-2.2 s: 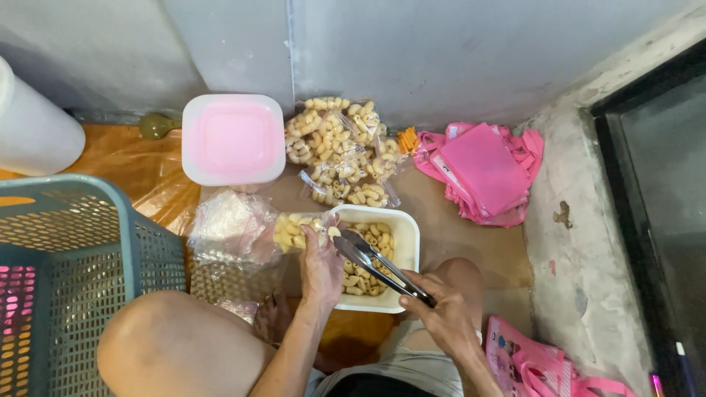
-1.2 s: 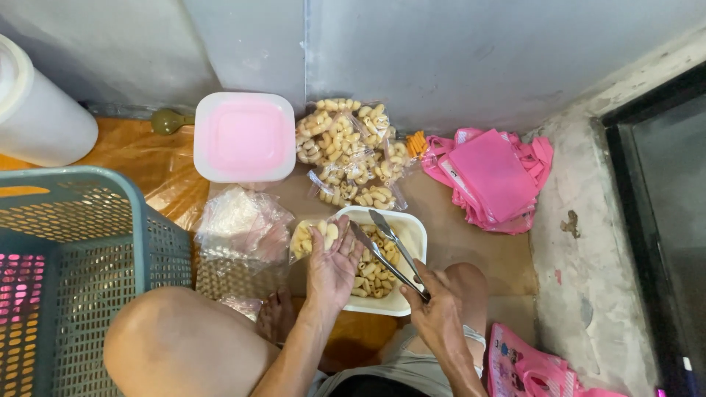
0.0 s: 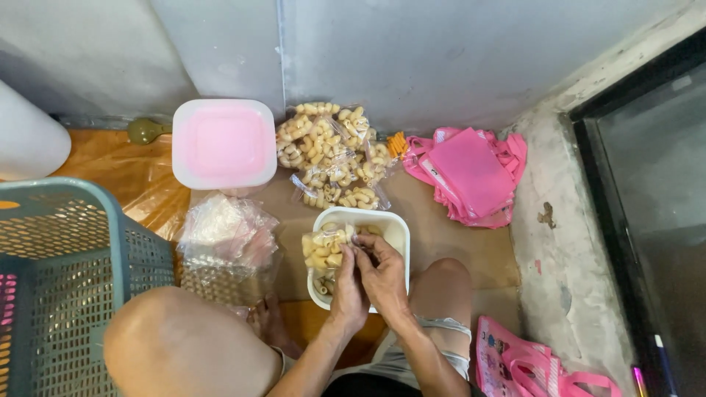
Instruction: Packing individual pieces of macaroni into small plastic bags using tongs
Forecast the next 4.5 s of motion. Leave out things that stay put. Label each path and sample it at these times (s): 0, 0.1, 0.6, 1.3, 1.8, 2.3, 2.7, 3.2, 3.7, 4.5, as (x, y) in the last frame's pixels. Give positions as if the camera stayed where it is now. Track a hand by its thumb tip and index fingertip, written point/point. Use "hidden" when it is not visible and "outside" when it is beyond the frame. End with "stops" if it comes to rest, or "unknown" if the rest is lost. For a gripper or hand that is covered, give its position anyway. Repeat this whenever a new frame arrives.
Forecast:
small clear zip bag for macaroni: (327, 248) (327, 250) (360, 248) (390, 263) (386, 282) (386, 284) (386, 284) (389, 286) stops
left hand: (340, 249)/(370, 239) (337, 250)/(367, 238) (343, 252)/(349, 244) (357, 266)/(353, 234) (377, 281)/(371, 269) (366, 262)/(371, 259) (367, 257)/(371, 255) (373, 260)/(376, 257) (374, 263)/(377, 262) (376, 268)/(364, 248)
right hand: (362, 259)/(361, 245) (366, 255)/(363, 243) (383, 252)/(377, 234) (402, 244)/(398, 240) (393, 264)/(386, 257) (394, 267)/(398, 250) (394, 262)/(400, 251) (390, 263)/(401, 250) (385, 264)/(397, 251) (391, 265)/(402, 257)

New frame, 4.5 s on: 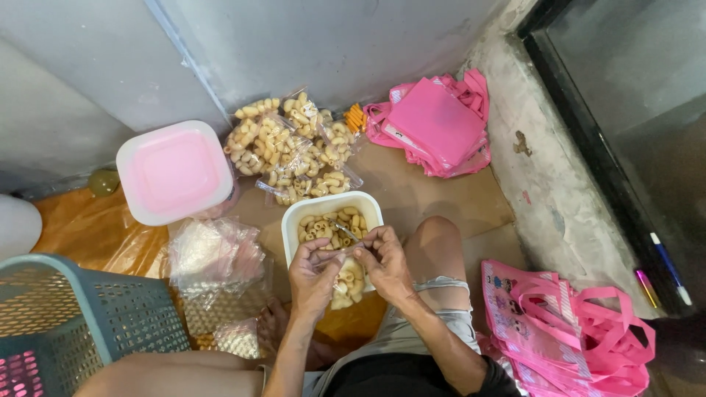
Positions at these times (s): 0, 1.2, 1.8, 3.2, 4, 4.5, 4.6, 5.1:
metal tongs with black tips: (346, 232) (346, 232) (346, 232) (339, 259) (314, 235) (313, 234) (311, 234) (330, 250)
small clear zip bag for macaroni: (347, 279) (355, 277) (356, 291) (276, 140) stops
small clear zip bag for macaroni: hidden hidden hidden hidden (240, 343) (236, 351) (233, 353) (198, 258)
left hand: (343, 258)/(327, 241) (328, 258)/(317, 248) (320, 253)/(307, 246) (102, 352)/(85, 336) (234, 353)/(210, 359) (232, 357)/(232, 360) (231, 357)/(231, 362) (185, 278)/(181, 255)
right hand: (357, 251)/(367, 240) (373, 244)/(388, 238) (354, 262)/(353, 260) (355, 276)/(353, 257) (353, 283)/(343, 261) (350, 284)/(344, 255) (347, 286)/(343, 255) (363, 282)/(358, 244)

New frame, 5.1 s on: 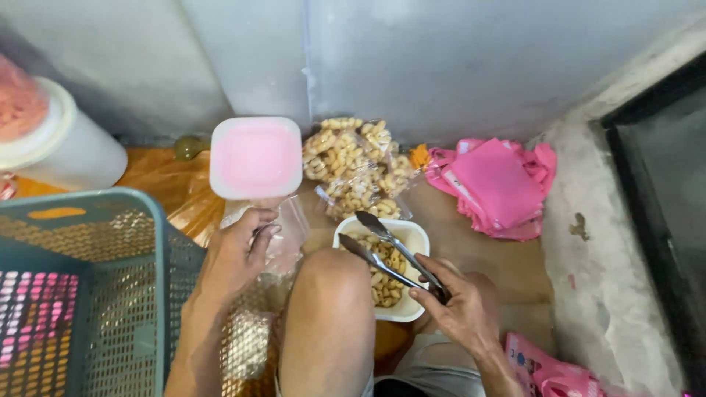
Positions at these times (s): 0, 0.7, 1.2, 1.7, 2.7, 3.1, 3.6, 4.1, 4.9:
metal tongs with black tips: (394, 256) (437, 271) (436, 280) (394, 280) (385, 279) (386, 285) (377, 281) (388, 266) (382, 266)
small clear zip bag for macaroni: (282, 226) (391, 204) (351, 221) (358, 233) (299, 244) (301, 244) (305, 243) (301, 241) (306, 242)
left hand: (268, 238)/(272, 218) (360, 199)/(347, 179) (367, 229)/(362, 223) (376, 256)/(371, 247) (305, 220)/(318, 226) (304, 222)/(316, 226) (312, 229)/(335, 230) (299, 220)/(311, 223) (304, 220)/(319, 224)
right hand: (413, 295)/(418, 259) (455, 308)/(445, 285) (451, 321)/(450, 297) (407, 312)/(407, 289) (405, 292)/(398, 282) (409, 296)/(404, 294) (395, 307)/(392, 285) (408, 287)/(404, 265) (404, 294)/(401, 273)

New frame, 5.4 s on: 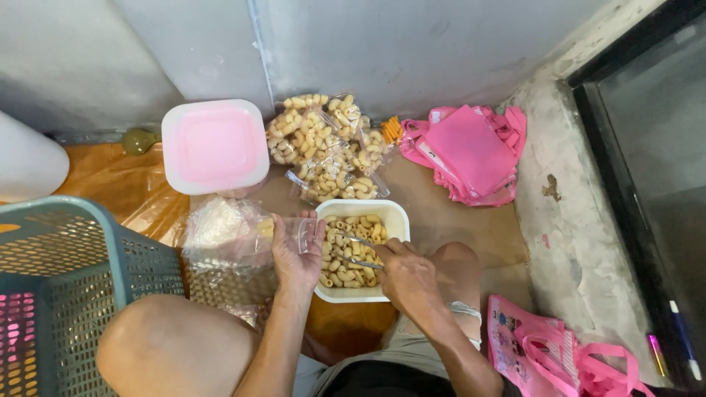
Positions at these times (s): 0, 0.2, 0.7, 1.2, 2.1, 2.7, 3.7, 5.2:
metal tongs with black tips: (364, 253) (347, 255) (367, 258) (356, 259) (378, 269) (398, 262) (358, 262) (352, 263)
small clear zip bag for macaroni: (280, 234) (284, 235) (293, 231) (299, 232) (298, 226) (305, 234) (298, 230) (303, 225)
left hand: (276, 217)/(289, 214) (276, 218)/(293, 218) (302, 220)/(315, 213) (320, 229)/(328, 214) (310, 219)/(316, 215) (294, 219)/(313, 216) (312, 226)/(322, 207) (307, 231)/(322, 213)
right hand: (384, 271)/(376, 249) (369, 267)/(364, 255) (394, 285)/(389, 258) (371, 280)/(366, 255) (391, 271)/(397, 272) (420, 285)/(413, 261) (374, 285)/(371, 262) (369, 290)/(366, 260)

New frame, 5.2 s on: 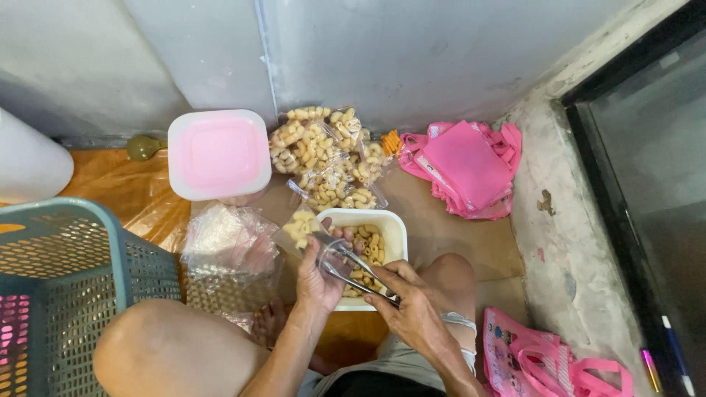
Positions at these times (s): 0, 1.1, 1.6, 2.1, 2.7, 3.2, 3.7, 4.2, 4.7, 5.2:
metal tongs with black tips: (355, 271) (384, 272) (377, 256) (390, 262) (356, 268) (361, 275) (359, 279) (359, 285) (387, 283) (365, 275)
small clear zip bag for macaroni: (308, 233) (302, 244) (303, 247) (302, 243) (304, 243) (311, 236) (309, 242) (306, 241) (299, 240) (307, 240)
left hand: (312, 239)/(326, 221) (306, 232)/(329, 228) (308, 231)/(319, 226) (305, 229)/(320, 224) (302, 237)/(334, 228) (292, 237)/(313, 224) (298, 234)/(311, 228) (282, 232)/(302, 224) (277, 229)/(291, 224) (279, 226)/(298, 227)
right hand: (371, 299)/(368, 270) (403, 297)/(405, 269) (401, 264)/(401, 266) (408, 282)/(407, 272) (370, 293)/(371, 265) (374, 300)/(374, 275) (372, 302)/(370, 279) (374, 312)/(375, 286) (408, 308)/(396, 274) (375, 290)/(370, 284)

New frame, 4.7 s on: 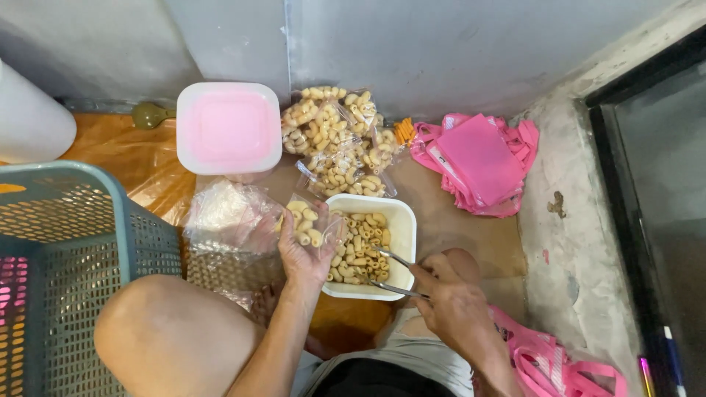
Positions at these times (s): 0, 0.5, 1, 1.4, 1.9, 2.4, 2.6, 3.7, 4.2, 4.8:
metal tongs with black tips: (397, 275) (371, 264) (406, 267) (378, 255) (382, 249) (404, 242) (420, 247) (430, 241) (418, 259) (408, 257)
small clear zip bag for macaroni: (308, 224) (315, 225) (310, 227) (313, 228) (318, 230) (336, 222) (344, 216) (350, 214) (345, 217) (342, 219)
left hand: (286, 212)/(300, 207) (289, 208)/(306, 211) (282, 215)/(307, 213) (317, 220)/(319, 218) (335, 224)/(329, 219) (333, 215)/(340, 213) (351, 214)/(350, 209) (366, 213)/(352, 208) (362, 217)/(353, 210) (358, 224)/(348, 214)
right hand: (416, 301)/(407, 266) (380, 280)/(375, 274) (425, 288)/(419, 263) (405, 274)/(399, 254) (409, 265)/(405, 247) (426, 281)/(427, 246) (441, 280)/(439, 254) (449, 270)/(452, 247) (436, 288)/(436, 270) (425, 285)/(425, 267)

